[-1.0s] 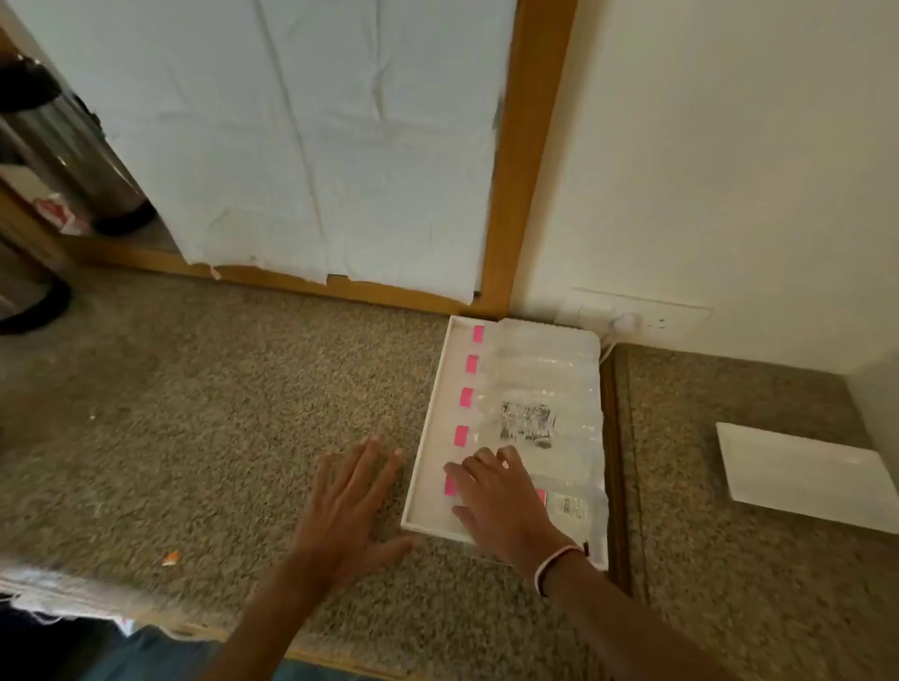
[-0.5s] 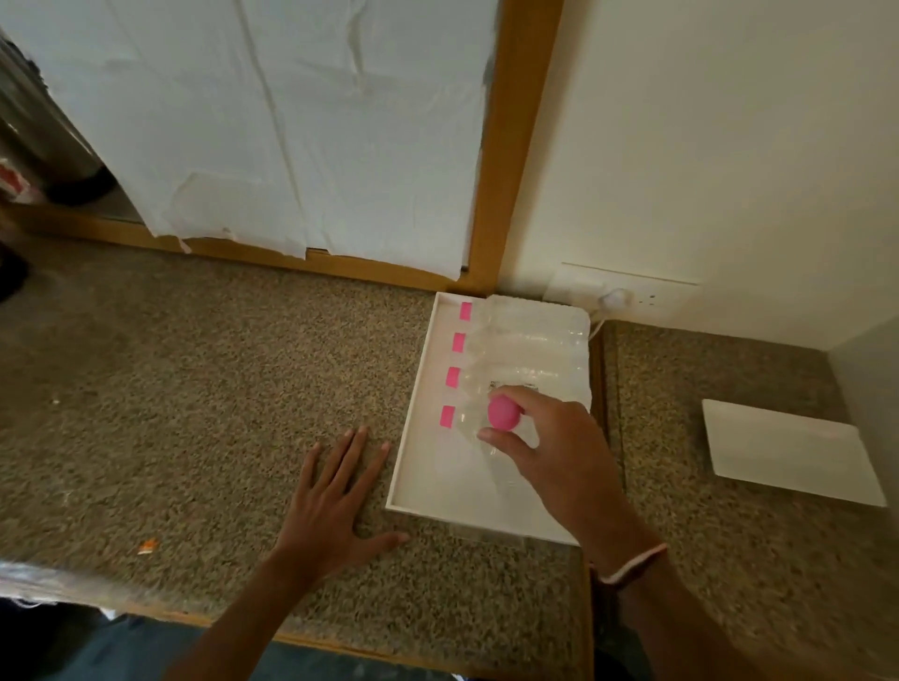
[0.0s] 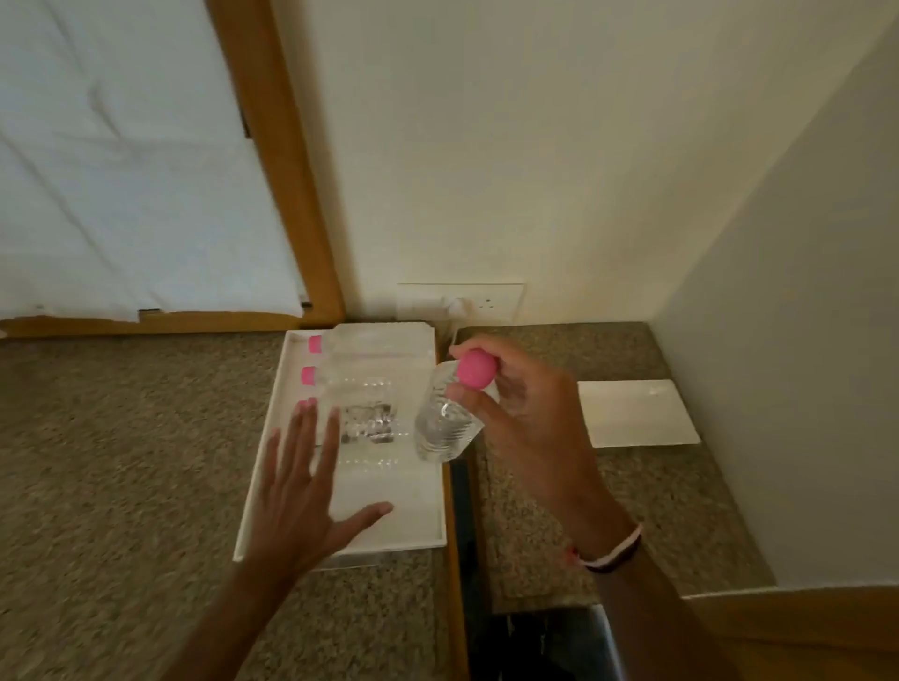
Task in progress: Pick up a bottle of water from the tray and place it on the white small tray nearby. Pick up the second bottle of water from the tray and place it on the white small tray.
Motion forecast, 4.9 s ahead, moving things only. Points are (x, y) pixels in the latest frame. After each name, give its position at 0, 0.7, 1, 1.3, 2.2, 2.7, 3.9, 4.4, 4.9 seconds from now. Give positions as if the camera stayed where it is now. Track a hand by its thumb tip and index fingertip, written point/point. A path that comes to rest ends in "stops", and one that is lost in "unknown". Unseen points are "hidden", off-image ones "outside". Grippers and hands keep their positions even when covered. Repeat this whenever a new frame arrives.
clear water bottle with pink cap: (449, 410) (620, 375) (617, 385) stops
clear water bottle with pink cap: (368, 451) (368, 451) (368, 451) (368, 451) (368, 451) (361, 454) (703, 282) (700, 347) (674, 378)
left hand: (387, 506)/(331, 411) (577, 475)/(532, 415) (575, 477)/(531, 419) (577, 476)/(531, 421) (335, 498)/(272, 414) (289, 580)/(242, 499) (541, 454)/(490, 371) (578, 460)/(527, 400) (571, 467)/(525, 407)
right hand: (452, 385)/(457, 348) (618, 371)/(622, 344) (619, 374)/(623, 349) (612, 376)/(616, 354) (364, 428)/(363, 406) (291, 471)/(284, 462) (749, 262)/(774, 233) (713, 331)/(724, 311) (682, 367)/(691, 349)

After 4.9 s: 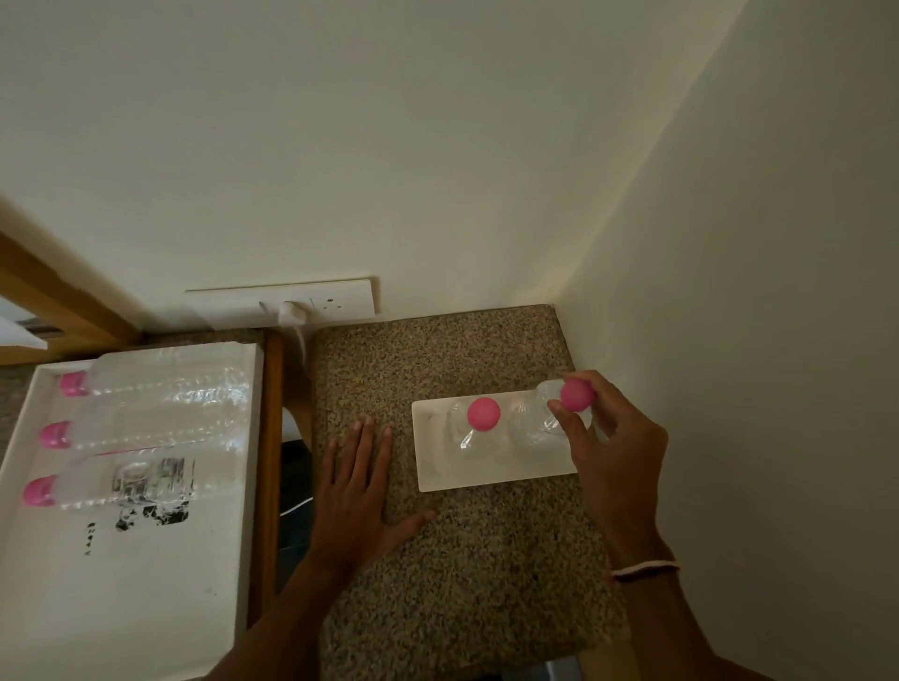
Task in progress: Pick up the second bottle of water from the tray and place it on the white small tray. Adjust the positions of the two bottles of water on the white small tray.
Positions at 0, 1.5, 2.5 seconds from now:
clear water bottle with pink cap: (473, 428) (473, 428) (393, 469)
clear water bottle with pink cap: (545, 414) (518, 416) (479, 431)
small white rectangular tray: (497, 440) (474, 450) (440, 472)
left hand: (433, 514)/(387, 434) (389, 465)/(389, 437) (438, 502)/(388, 434)
right hand: (550, 404)/(565, 377) (565, 457)/(546, 438) (441, 477)/(485, 422)

